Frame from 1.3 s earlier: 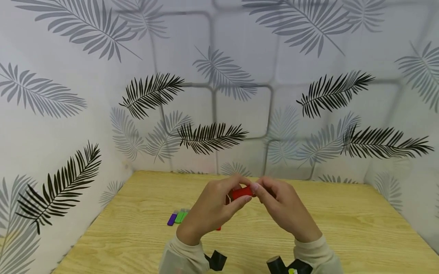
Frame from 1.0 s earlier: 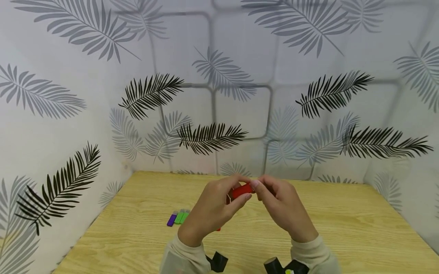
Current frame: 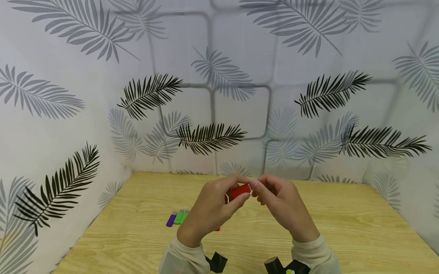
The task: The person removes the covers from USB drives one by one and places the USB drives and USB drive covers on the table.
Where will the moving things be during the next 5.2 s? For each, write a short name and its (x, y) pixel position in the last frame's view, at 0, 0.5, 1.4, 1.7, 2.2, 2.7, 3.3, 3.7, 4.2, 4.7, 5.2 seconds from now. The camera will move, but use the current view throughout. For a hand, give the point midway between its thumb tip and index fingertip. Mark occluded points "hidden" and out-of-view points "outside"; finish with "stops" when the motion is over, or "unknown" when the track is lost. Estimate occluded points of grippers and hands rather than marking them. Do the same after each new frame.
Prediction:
red USB drive: (239, 191) (240, 187) (240, 190) (242, 190) (235, 196) (222, 198) (217, 206) (213, 210) (211, 216) (209, 220) (210, 224)
clear USB cover: (252, 187) (252, 187) (250, 186) (252, 186) (258, 185) (279, 190) (296, 196) (300, 201) (302, 207) (305, 215) (304, 219)
left hand: (250, 185) (247, 183) (242, 186) (244, 190) (237, 189) (225, 191) (219, 197) (215, 201) (213, 205) (211, 208) (211, 210)
right hand: (249, 181) (249, 182) (249, 180) (251, 181) (255, 182) (274, 185) (291, 191) (294, 195) (296, 202) (300, 209) (300, 212)

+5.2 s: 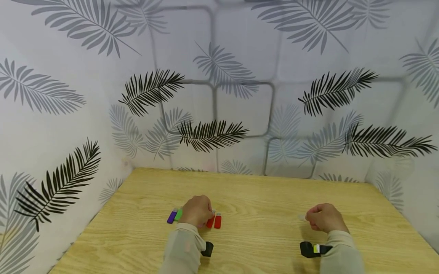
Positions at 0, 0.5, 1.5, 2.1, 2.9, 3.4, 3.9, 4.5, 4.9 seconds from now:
pink USB drive: (201, 222) (201, 222) (201, 222) (201, 222) (201, 222) (203, 222) (205, 216) (209, 204) (215, 196)
clear USB cover: hidden hidden hidden hidden (204, 214) (205, 213) (207, 210) (211, 199) (217, 192)
left hand: (212, 208) (212, 210) (213, 211) (213, 210) (204, 212) (202, 215) (207, 207) (211, 202) (216, 195)
right hand: (302, 211) (303, 216) (300, 217) (300, 215) (301, 216) (301, 215) (301, 214) (286, 199) (267, 189)

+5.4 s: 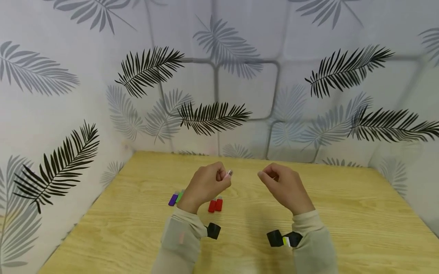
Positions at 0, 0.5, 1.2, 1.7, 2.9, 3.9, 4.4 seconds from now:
pink USB drive: (226, 177) (241, 181) (243, 183) (238, 180) (245, 174) (249, 177) (248, 171)
clear USB cover: (230, 173) (246, 177) (250, 181) hidden hidden hidden hidden
left hand: (227, 176) (242, 179) (243, 181) (245, 178) (249, 172) (253, 174) (252, 169)
right hand: (256, 171) (250, 169) (251, 171) (246, 175) (254, 169) (253, 172) (254, 165)

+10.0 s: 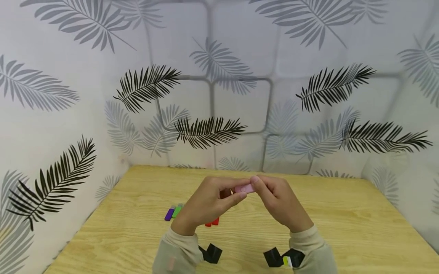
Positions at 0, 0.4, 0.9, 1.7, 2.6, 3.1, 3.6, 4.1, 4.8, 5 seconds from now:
pink USB drive: (245, 189) (245, 191) (245, 188) (246, 186) (241, 181) (240, 180) (239, 183) (236, 186) (229, 185) (221, 188)
clear USB cover: hidden hidden hidden hidden (251, 179) (251, 177) (252, 177) (252, 177) (274, 175) (289, 176)
left hand: (248, 184) (248, 185) (247, 184) (248, 183) (245, 178) (242, 176) (243, 179) (240, 182) (230, 182) (224, 184)
right hand: (246, 181) (247, 183) (252, 183) (253, 181) (250, 174) (250, 172) (250, 173) (251, 175) (270, 172) (283, 172)

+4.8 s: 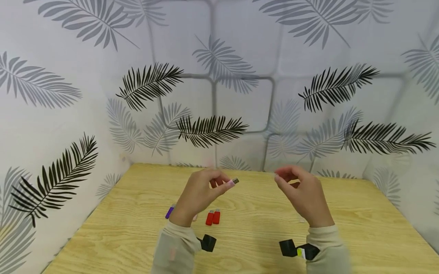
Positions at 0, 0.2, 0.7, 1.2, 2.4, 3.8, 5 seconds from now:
pink USB drive: (230, 184) (223, 187) (214, 196) (208, 201) (203, 219) stops
clear USB cover: (276, 175) (291, 176) (312, 187) (306, 205) (305, 225) stops
left hand: (232, 181) (226, 183) (216, 190) (210, 196) (205, 208) (203, 205) (195, 209)
right hand: (272, 172) (285, 172) (306, 181) (301, 199) (302, 219) (301, 219) (301, 212)

